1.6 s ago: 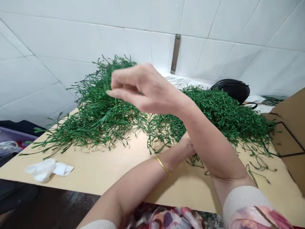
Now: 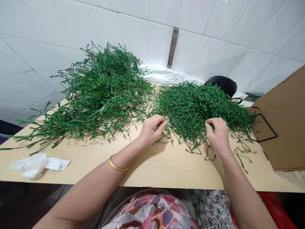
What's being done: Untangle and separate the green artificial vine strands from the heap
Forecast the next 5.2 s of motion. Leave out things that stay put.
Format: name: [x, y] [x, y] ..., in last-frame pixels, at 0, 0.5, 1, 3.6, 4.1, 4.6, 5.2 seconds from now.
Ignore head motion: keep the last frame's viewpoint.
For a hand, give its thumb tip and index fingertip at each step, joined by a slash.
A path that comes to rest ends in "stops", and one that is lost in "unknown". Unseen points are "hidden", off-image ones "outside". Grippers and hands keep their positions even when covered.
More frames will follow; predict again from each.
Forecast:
small tangled bunch of green vine strands: hidden hidden hidden [160, 131] [160, 131] [164, 117] [169, 129]
single green vine strand: hidden [201, 125] [236, 119] hidden hidden hidden hidden
right hand: [207, 125]/[205, 124] [201, 129]/[195, 126] [239, 114]/[235, 112] unknown

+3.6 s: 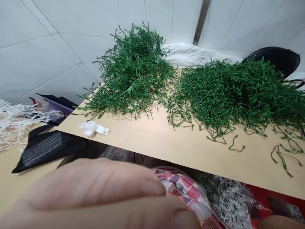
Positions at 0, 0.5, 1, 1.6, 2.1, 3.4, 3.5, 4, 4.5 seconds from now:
small tangled bunch of green vine strands: [179, 114] [179, 114] [186, 99] [189, 111] [177, 113] [180, 113] [178, 109] [155, 99] [178, 115]

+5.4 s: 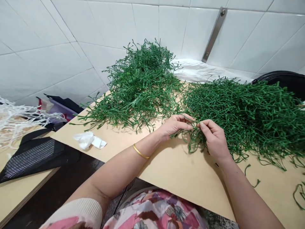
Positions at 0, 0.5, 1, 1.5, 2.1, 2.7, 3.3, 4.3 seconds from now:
small tangled bunch of green vine strands: [194, 135] [197, 136] [189, 130] [187, 130] [194, 131] [196, 130] [198, 138] [196, 134]
left hand: [194, 129]/[194, 122] [192, 129]/[191, 123] [183, 119]/[181, 113] [185, 120]/[181, 114] [184, 123]/[184, 119] [179, 119]/[179, 119] [191, 128]/[193, 121] [197, 121]/[191, 129]
right hand: [200, 124]/[198, 129] [201, 123]/[200, 128] [200, 126]/[198, 122] [196, 128]/[195, 129] [206, 126]/[205, 125] [204, 126]/[205, 129] [201, 131]/[197, 133] [201, 126]/[198, 130]

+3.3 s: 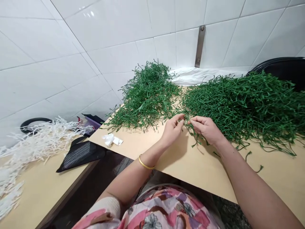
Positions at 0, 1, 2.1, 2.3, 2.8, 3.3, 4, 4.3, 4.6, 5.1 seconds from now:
small tangled bunch of green vine strands: [192, 129] [189, 126] [180, 124] [184, 124] [189, 125] [188, 126] [188, 128] [187, 127] [188, 127] [187, 123]
left hand: [184, 121]/[187, 116] [188, 114]/[185, 122] [178, 109]/[182, 108] [178, 108]/[184, 108] [178, 109]/[180, 110] [185, 116]/[188, 120] [187, 121]/[188, 120] [186, 120]/[183, 120] [185, 119]/[182, 119] [172, 104]/[174, 110]
right hand: [190, 122]/[190, 125] [191, 118]/[191, 122] [183, 124]/[182, 120] [179, 127]/[183, 121] [191, 118]/[192, 115] [192, 115]/[192, 118] [188, 121]/[188, 121] [191, 120]/[191, 118] [191, 119]/[193, 117] [190, 117]/[193, 115]

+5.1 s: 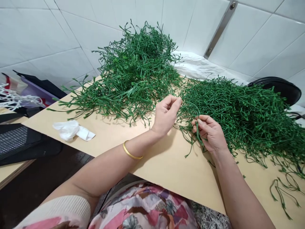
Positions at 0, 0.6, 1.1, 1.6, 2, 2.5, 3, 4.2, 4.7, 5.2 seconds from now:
small tangled bunch of green vine strands: [193, 129] [192, 132] [190, 132] [190, 133] [190, 132] [188, 134] [187, 136] [187, 133] [185, 132] [186, 135]
left hand: [183, 102]/[182, 108] [191, 124]/[193, 124] [190, 123]/[189, 122] [190, 125]/[188, 123] [191, 123]/[188, 122] [195, 116]/[188, 123] [194, 122]/[192, 127] [189, 115]/[187, 117] [182, 110]/[183, 116] [189, 114]/[183, 119]
right hand: [197, 121]/[199, 118] [193, 124]/[192, 118] [192, 125]/[190, 121] [191, 125]/[190, 125] [194, 123]/[190, 124] [190, 126]/[187, 127] [187, 128]/[186, 129] [189, 124]/[189, 121] [188, 124]/[187, 129] [185, 124]/[184, 126]

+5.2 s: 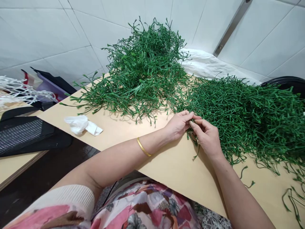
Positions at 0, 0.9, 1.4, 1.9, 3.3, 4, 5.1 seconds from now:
left hand: [197, 113]/[190, 118] [199, 114]/[194, 119] [194, 114]/[194, 118] [196, 115]/[197, 118] [198, 119]/[194, 121] [195, 114]/[190, 117] [194, 116]/[191, 117]
right hand: [192, 123]/[191, 125] [191, 125]/[195, 119] [198, 122]/[192, 122] [196, 122]/[192, 119] [198, 121]/[196, 124] [196, 129]/[196, 131] [193, 125]/[189, 125]

